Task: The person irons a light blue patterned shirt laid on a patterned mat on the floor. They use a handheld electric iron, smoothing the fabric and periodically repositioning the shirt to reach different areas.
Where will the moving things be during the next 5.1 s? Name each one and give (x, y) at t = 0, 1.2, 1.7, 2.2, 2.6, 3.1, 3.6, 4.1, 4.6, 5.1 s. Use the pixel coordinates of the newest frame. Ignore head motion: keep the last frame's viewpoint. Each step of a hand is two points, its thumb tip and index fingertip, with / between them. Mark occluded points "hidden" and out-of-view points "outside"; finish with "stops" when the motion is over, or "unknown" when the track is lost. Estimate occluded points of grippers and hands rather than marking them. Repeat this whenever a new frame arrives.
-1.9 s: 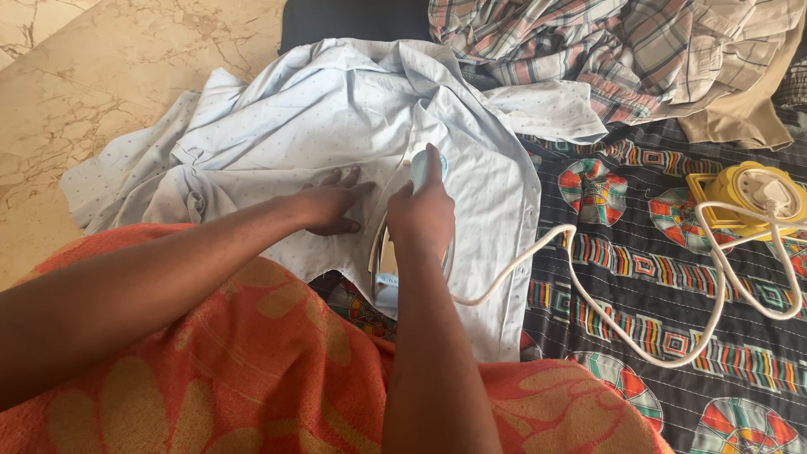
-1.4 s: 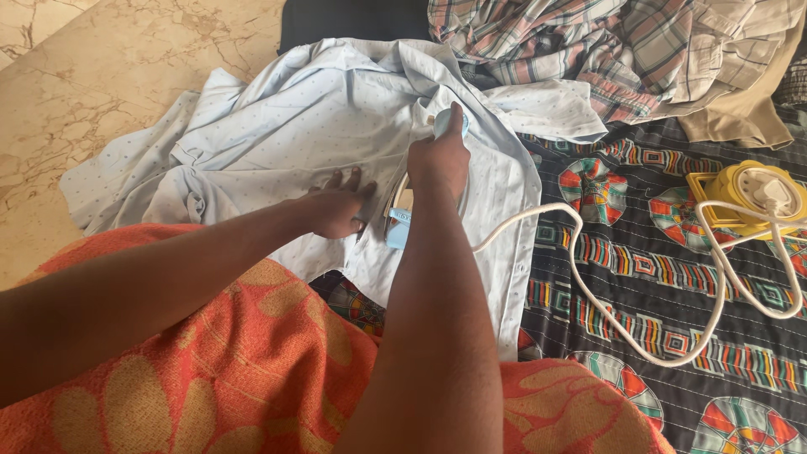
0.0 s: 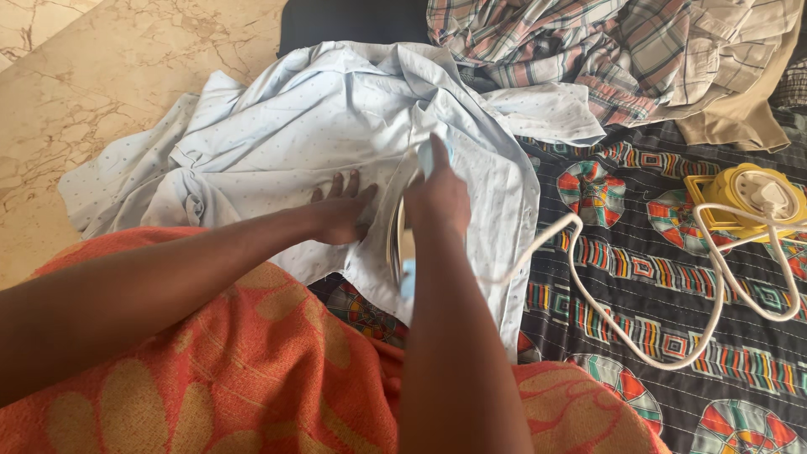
light blue electric iron: (426, 221) (435, 243) (455, 204) (459, 212) (457, 248) (494, 189) (474, 271) (487, 201) (474, 258) (476, 226)
left hand: (366, 232)/(373, 183) (376, 265)/(393, 194) stops
right hand: (420, 178)/(439, 134) (432, 202)/(454, 160) (453, 162)/(480, 121) (455, 167)/(476, 126) (460, 207)/(488, 163) (505, 146)/(536, 113) (473, 228)/(504, 184) (494, 158)/(523, 120) (474, 210)/(507, 171) (480, 178)/(515, 142)

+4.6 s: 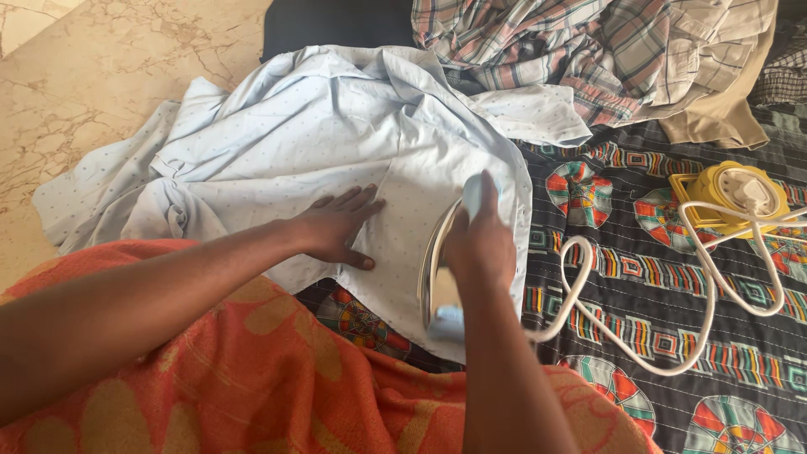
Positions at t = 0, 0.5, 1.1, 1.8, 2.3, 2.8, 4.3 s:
light blue electric iron: (463, 259) (464, 226) (445, 241) (445, 203) (428, 252) (423, 226) (414, 185)
left hand: (368, 268)/(381, 199) (367, 271)/(382, 199) (360, 271)/(379, 198) (365, 267)/(380, 197) (365, 268)/(381, 197) (349, 255)/(370, 195) (346, 252)/(367, 190)
right hand: (462, 211)/(493, 171) (467, 178)/(501, 143) (446, 193)/(478, 153) (450, 161)/(479, 122) (425, 206)/(453, 165) (426, 182)/(451, 140) (420, 144)/(452, 105)

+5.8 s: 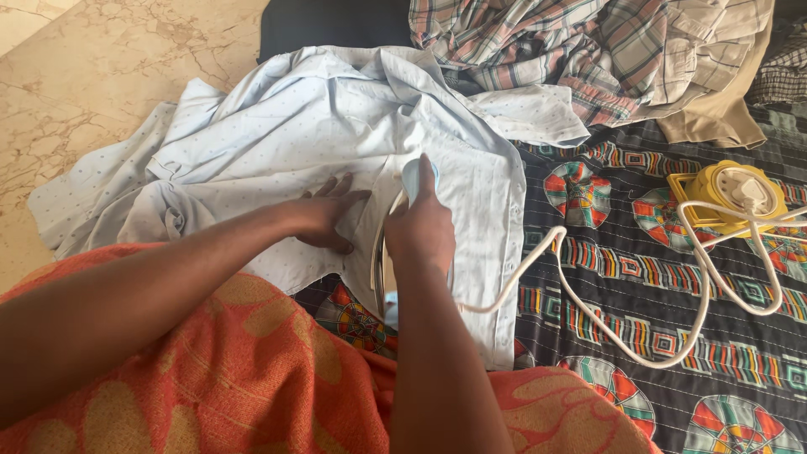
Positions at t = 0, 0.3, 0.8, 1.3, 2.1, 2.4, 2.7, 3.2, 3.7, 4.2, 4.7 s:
light blue electric iron: (409, 246) (415, 231) (428, 193) (423, 264) (444, 211) (441, 267) (451, 220) (468, 177) (475, 248) (488, 171) (471, 240)
left hand: (347, 256)/(369, 190) (353, 255)/(383, 204) (361, 272)/(377, 200) (364, 271)/(374, 200) (372, 285)/(373, 201) (369, 288)/(391, 206) (372, 279)/(395, 212) (370, 273)/(398, 209) (355, 277)/(390, 204) (361, 276)/(389, 202) (352, 278)/(385, 200)
right hand: (403, 207)/(430, 155) (412, 195)/(435, 145) (427, 153)/(454, 110) (421, 228)/(442, 174) (440, 168)/(464, 123) (440, 231)/(464, 177) (457, 182)/(485, 131) (471, 136)/(495, 90) (478, 204)/(506, 157) (495, 133)/(520, 90) (472, 195)/(502, 147)

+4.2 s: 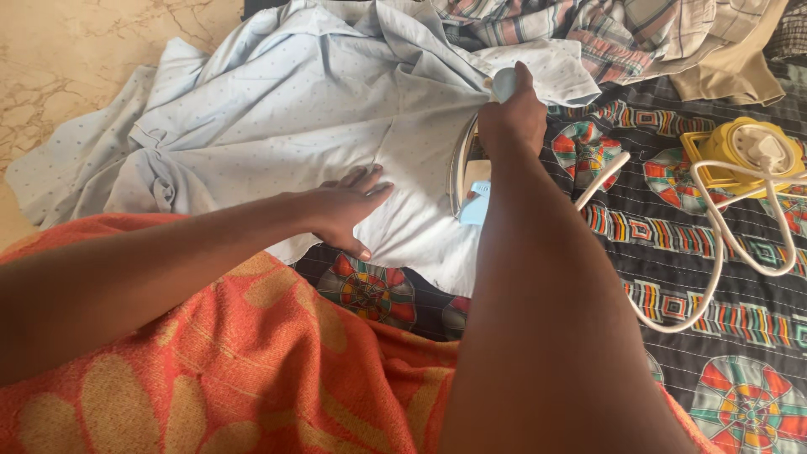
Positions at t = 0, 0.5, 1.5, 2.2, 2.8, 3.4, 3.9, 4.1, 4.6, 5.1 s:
light blue electric iron: (490, 151) (473, 221) (460, 183) (435, 158) (414, 207) (418, 150) (407, 210) (403, 213) (411, 153) (404, 225)
left hand: (361, 259)/(389, 184) (353, 261)/(385, 182) (345, 259)/(373, 169) (343, 261)/(362, 165) (342, 263)/(362, 167) (340, 264)/(359, 168) (329, 259)/(360, 164) (331, 262)/(362, 164) (331, 261)/(359, 165) (346, 218)/(364, 165)
right hand: (498, 111)/(524, 65) (475, 176)/(506, 126) (458, 136)/(489, 91) (435, 117)/(470, 69) (408, 160)/(439, 110) (414, 116)/(444, 62) (401, 170)/(434, 116) (400, 169)/(432, 115) (408, 120)/(448, 67) (398, 184)/(430, 128)

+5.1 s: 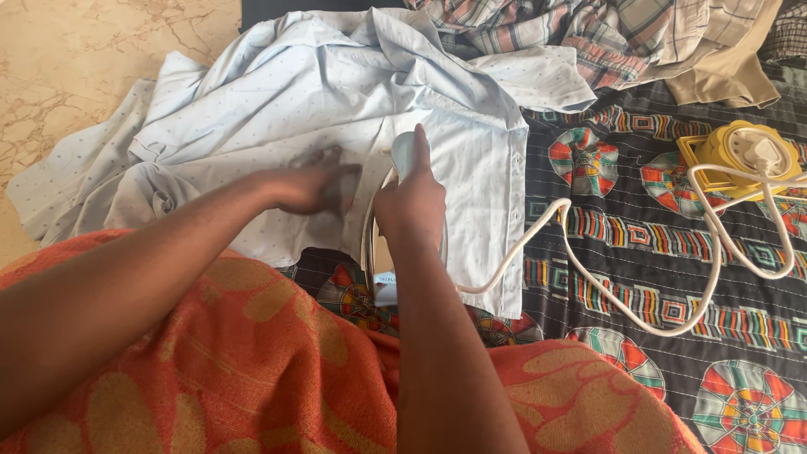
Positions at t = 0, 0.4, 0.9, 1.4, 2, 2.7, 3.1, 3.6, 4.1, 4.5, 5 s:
light blue electric iron: (401, 223) (414, 172) (429, 182) (445, 198) (462, 167) (481, 174) (481, 167) (475, 238) (485, 150) (458, 202) (445, 190)
left hand: (344, 218)/(360, 164) (357, 210)/(356, 164) (354, 210)/(355, 165) (376, 238)/(380, 168) (370, 248)/(382, 173) (363, 254)/(374, 175) (363, 254)/(373, 176) (360, 258)/(371, 182) (365, 258)/(373, 178) (363, 264)/(376, 179) (354, 263)/(369, 170)
right hand: (394, 182)/(424, 126) (415, 131)/(445, 81) (427, 149)/(448, 89) (442, 158)/(464, 104) (456, 130)/(483, 75) (479, 133)/(508, 81) (477, 128)/(511, 77) (477, 194)/(506, 138) (482, 113)/(515, 63) (451, 158)/(485, 107) (440, 143)/(463, 93)

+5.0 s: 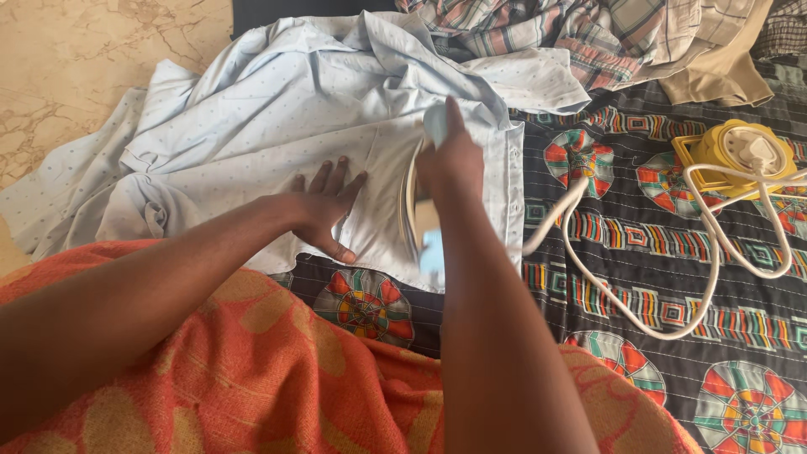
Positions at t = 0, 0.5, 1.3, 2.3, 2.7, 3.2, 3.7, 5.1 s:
light blue electric iron: (438, 192) (430, 157) (420, 146) (430, 157) (443, 169) (467, 204) (475, 168) (408, 228)
left hand: (348, 266)/(361, 173) (348, 265)/(360, 170) (348, 264)/(361, 171) (345, 267)/(360, 173) (347, 266)/(359, 171) (345, 267)/(358, 174) (346, 269)/(358, 172) (322, 256)/(333, 156)
right hand: (432, 145)/(454, 95) (428, 119)/(457, 65) (413, 110)/(447, 55) (421, 122)/(455, 66) (431, 125)/(467, 73) (467, 162)/(497, 110) (476, 129)/(509, 79) (394, 182)/(418, 125)

